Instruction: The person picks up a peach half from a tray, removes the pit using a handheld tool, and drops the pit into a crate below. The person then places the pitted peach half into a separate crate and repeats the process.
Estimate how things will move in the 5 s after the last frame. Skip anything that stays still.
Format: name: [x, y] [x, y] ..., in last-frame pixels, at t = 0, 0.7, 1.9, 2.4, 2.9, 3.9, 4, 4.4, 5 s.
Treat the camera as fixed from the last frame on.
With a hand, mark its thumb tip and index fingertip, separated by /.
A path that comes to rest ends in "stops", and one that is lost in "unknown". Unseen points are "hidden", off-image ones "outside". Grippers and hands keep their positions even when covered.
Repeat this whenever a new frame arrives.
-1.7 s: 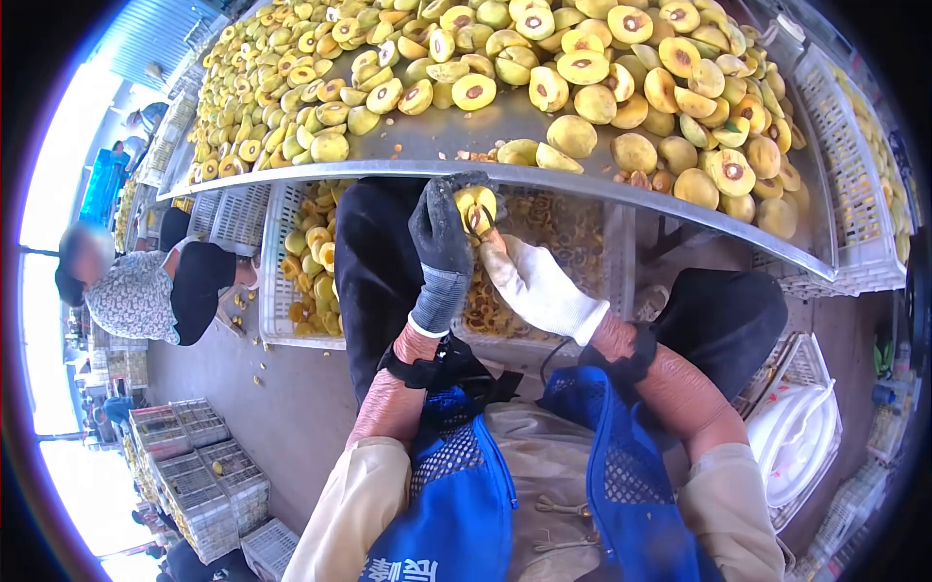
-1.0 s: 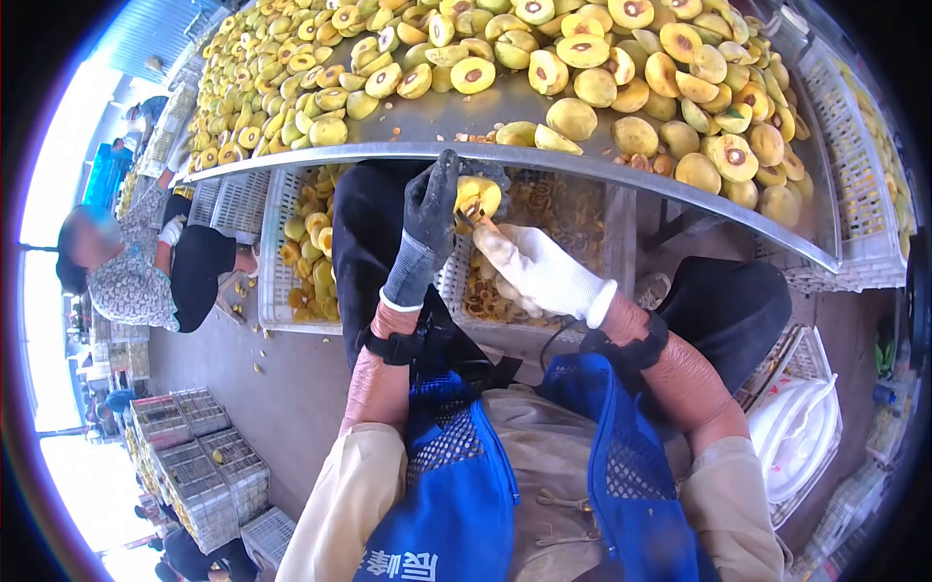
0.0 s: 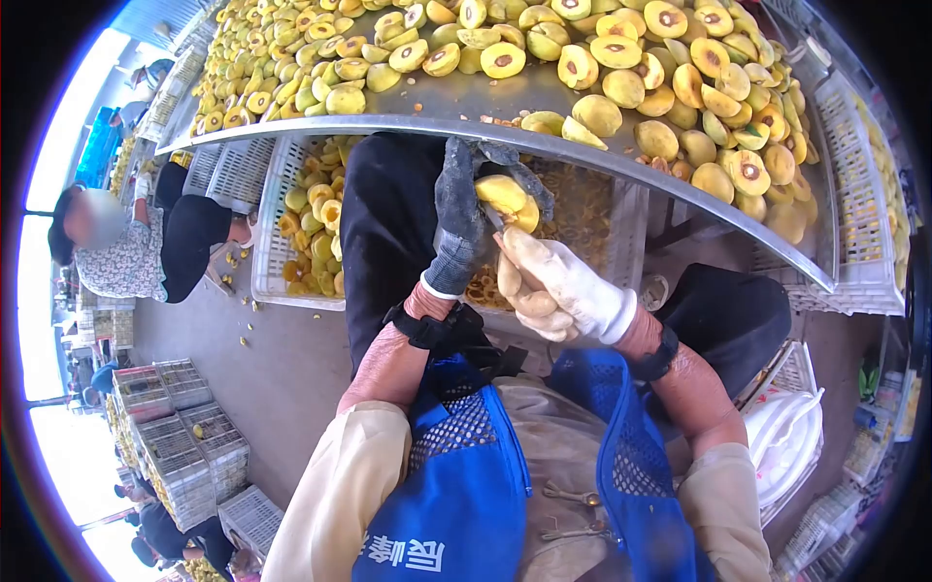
pitting tool with wooden handle: [499, 230] [496, 192] [403, 103] [471, 139] [411, 179] [402, 155] [399, 153] [392, 169] [396, 179]
yellow peach half: [507, 201] [252, 179] hidden hidden hidden hidden hidden hidden hidden
pale yellow peach half: [582, 135] [582, 135] [429, 136] [429, 151] [437, 165] [443, 150] [440, 148] [445, 153] [456, 172]
left hand: [501, 173]/[490, 139] [227, 180]/[225, 168] [402, 156]/[382, 117] [422, 164]/[377, 134] [419, 169]/[379, 136] [388, 173]/[359, 136] [368, 170]/[359, 134] [386, 161]/[374, 125] [406, 171]/[386, 141]
right hand: [518, 231]/[515, 291] [497, 215]/[504, 254] [384, 139]/[409, 145] [462, 150]/[468, 167] [407, 205]/[428, 210] [391, 175]/[409, 196] [390, 167]/[408, 195] [383, 193]/[406, 208] [395, 202]/[414, 200]

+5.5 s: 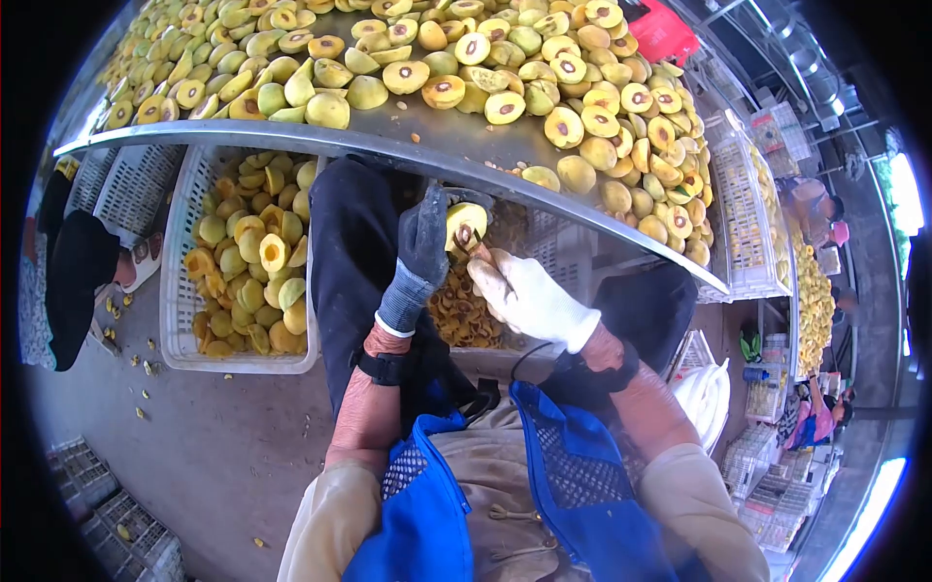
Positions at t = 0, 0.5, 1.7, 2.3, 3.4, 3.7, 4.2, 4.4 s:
pitting tool with wooden handle: [475, 246] [458, 236] [471, 283] [452, 283] [578, 152] [603, 138] [548, 164] [527, 194]
pale yellow peach half: [465, 227] [448, 218] [474, 249] [468, 250] hidden hidden hidden hidden
yellow peach half: [575, 173] [575, 173] [575, 173] [575, 173] [569, 167] [573, 150] [507, 171] [475, 186]
left hand: [454, 225]/[441, 188] [454, 206]/[433, 181] [422, 190]/[468, 204] [418, 201]/[456, 205] [486, 192]/[490, 168] [478, 189]/[489, 169] [494, 210]/[484, 174] [485, 211]/[445, 163]
right hand: [476, 271]/[481, 278] [471, 246]/[457, 294] [485, 282]/[479, 332] [472, 291]/[466, 340] [565, 177]/[593, 169] [589, 150]/[587, 159] [523, 192]/[521, 157] [493, 221]/[502, 187]

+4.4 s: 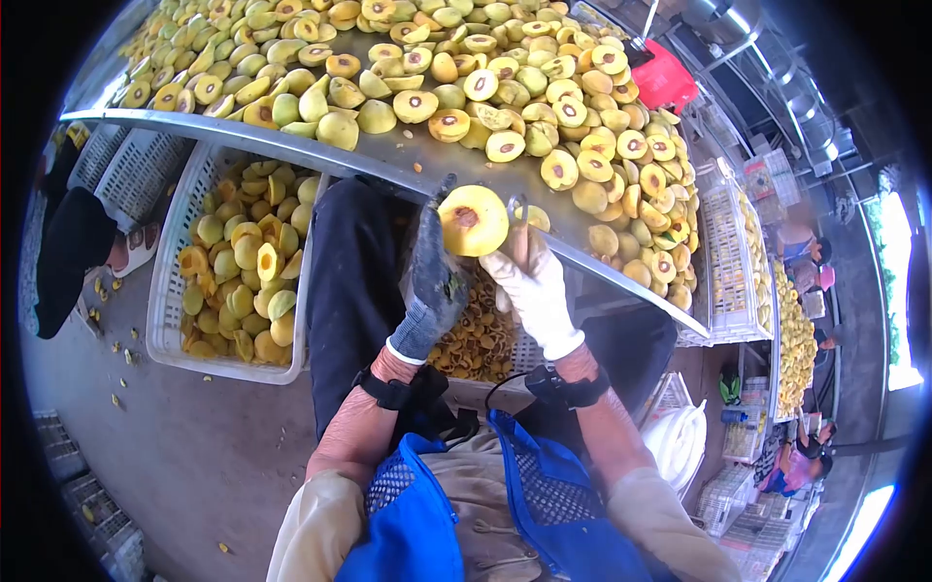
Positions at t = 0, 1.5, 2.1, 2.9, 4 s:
pitting tool with wooden handle: [520, 233] [471, 288] [482, 293] [564, 298] [435, 363]
yellow peach half: [472, 221] [468, 261] [480, 263] [471, 253] hidden
left hand: [479, 245]/[446, 197] [452, 242]/[452, 217] [452, 230]/[464, 217] [447, 220]/[451, 202] [175, 204]/[178, 188]
right hand: [486, 256]/[497, 225] [463, 307]/[468, 318] [497, 289]/[478, 331] [580, 292]/[549, 320] [421, 400]/[449, 366]

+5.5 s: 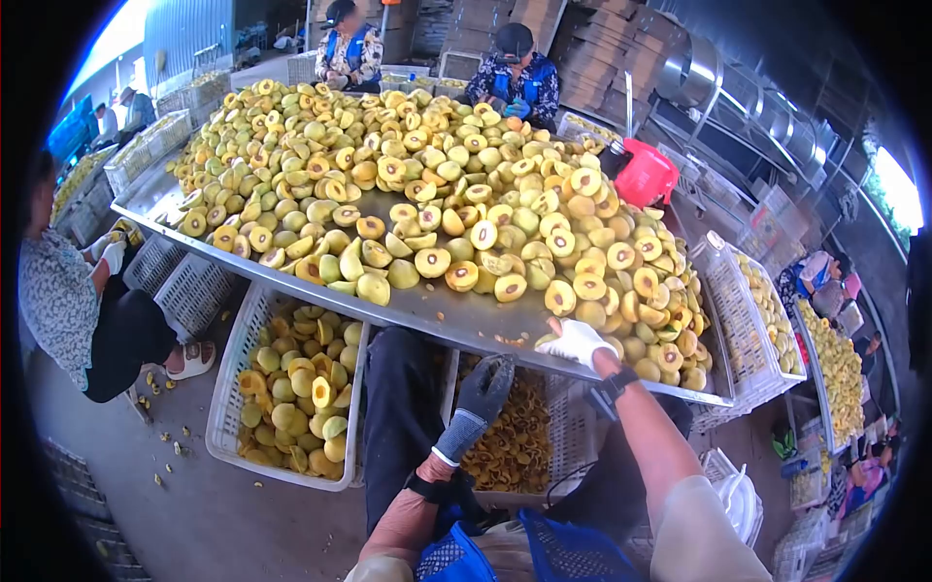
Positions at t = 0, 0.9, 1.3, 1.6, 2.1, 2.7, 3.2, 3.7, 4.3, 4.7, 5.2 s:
pitting tool with wooden handle: [555, 324] [509, 344] [475, 378] [473, 383] [472, 397] [494, 418] [537, 411] [518, 401] [520, 406] [531, 398] [550, 382]
greenish-yellow peach half: [548, 343] [461, 351] [453, 364] [456, 366] [463, 375] [473, 373] [379, 355] hidden hidden hidden hidden
left hand: [505, 370]/[507, 362] [477, 370]/[450, 333] [465, 365]/[439, 343] [429, 355]/[441, 344] [426, 359]/[445, 352] [435, 349]/[465, 348] [356, 343]/[365, 323] [357, 280]/[323, 240] [445, 291]/[426, 241] [450, 216]/[461, 207] [447, 213]/[442, 211]
right hand: [537, 349]/[552, 322] [489, 364]/[488, 362] [481, 397]/[491, 399] [476, 397]/[489, 398] [475, 413]/[484, 415] [510, 415]/[499, 449] [546, 402]/[526, 426] [528, 388]/[508, 421] [528, 394]/[510, 425] [538, 384]/[517, 418] [556, 377]/[537, 401]

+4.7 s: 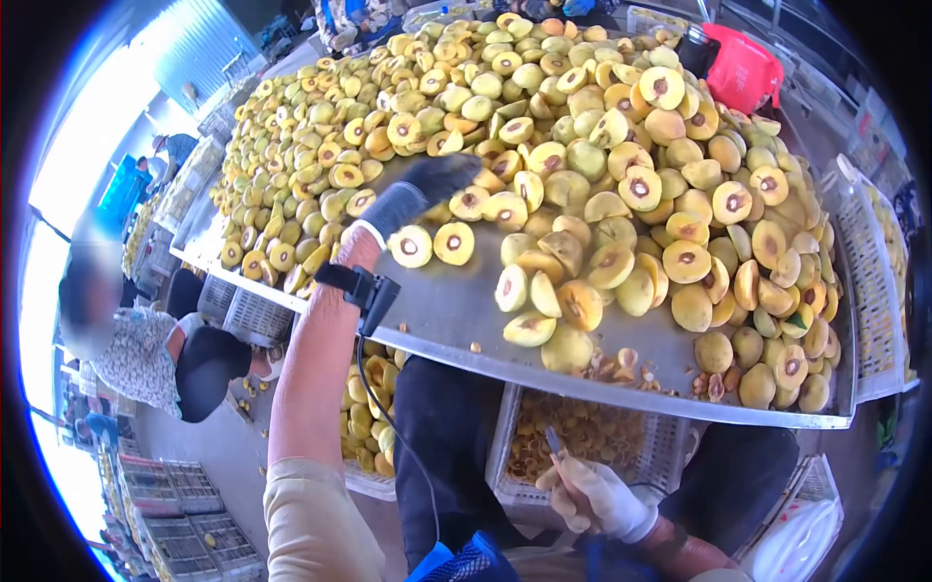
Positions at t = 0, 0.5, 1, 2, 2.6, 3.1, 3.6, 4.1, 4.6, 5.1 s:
pitting tool with wooden handle: [565, 469] [600, 441] [561, 489] [654, 469] [691, 441] [700, 425] [637, 467] [630, 459] [631, 496] [618, 503]
orange-yellow peach half: [580, 303] [580, 303] [580, 303] [607, 374] [619, 418] [641, 435] [590, 416] [607, 434] [599, 449] [599, 453]
left hand: [462, 186]/[479, 165] [481, 167]/[480, 163] [533, 248]/[537, 236] [603, 407]/[617, 360] [631, 459]/[623, 422] [655, 475]/[660, 438] [605, 431]/[587, 391] [636, 446]/[621, 416] [630, 461]/[609, 413] [604, 449]/[592, 425]
right hand: [575, 454]/[544, 489] [607, 439]/[576, 467] [570, 497]/[547, 518] [660, 495]/[626, 487] [690, 473]/[662, 457] [703, 454]/[675, 433] [636, 493]/[643, 485] [629, 481]/[635, 476] [642, 513]/[619, 520] [623, 525]/[598, 524]

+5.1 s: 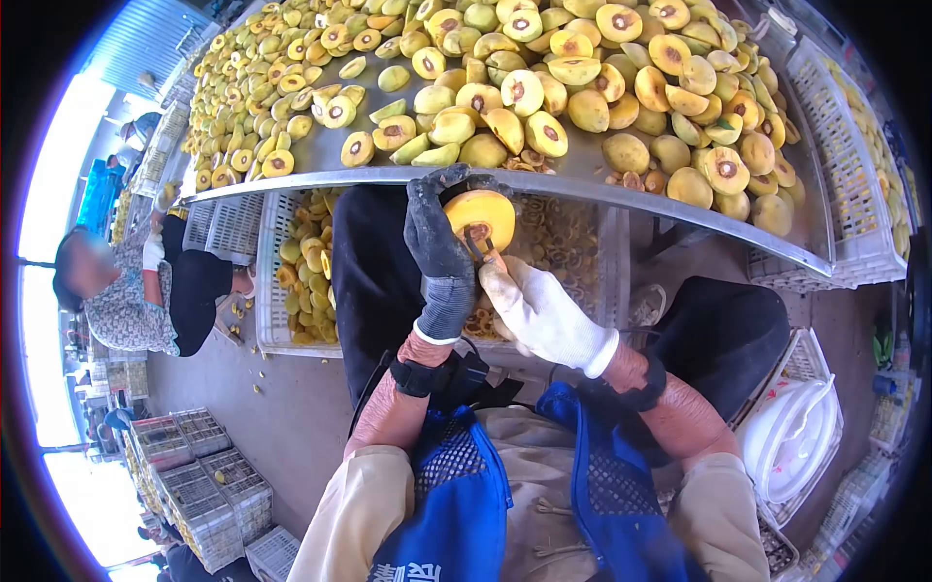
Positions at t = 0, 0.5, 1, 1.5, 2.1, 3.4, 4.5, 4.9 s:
pitting tool with wooden handle: [488, 255] [481, 265] [472, 284] [475, 281] [476, 260] [478, 247] [556, 182] [547, 188]
orange-yellow peach half: [479, 221] [487, 233] [480, 253] [474, 237] [366, 198] hidden hidden hidden
yellow peach half: [357, 148] [357, 148] [357, 148] [357, 148] [357, 148] [382, 135] [501, 206] [472, 200]
left hand: [463, 196]/[448, 174] [474, 221]/[457, 172] [400, 205]/[444, 185] [396, 189]/[461, 181] [332, 191]/[347, 164] [395, 141]/[373, 116] [492, 238]/[471, 185] [498, 217]/[459, 174]
right hand: [489, 271]/[483, 295] [497, 268]/[489, 326] [478, 290]/[481, 341] [495, 274]/[492, 333] [491, 260]/[485, 310] [476, 270]/[484, 244] [531, 212]/[549, 178] [526, 211]/[545, 196]

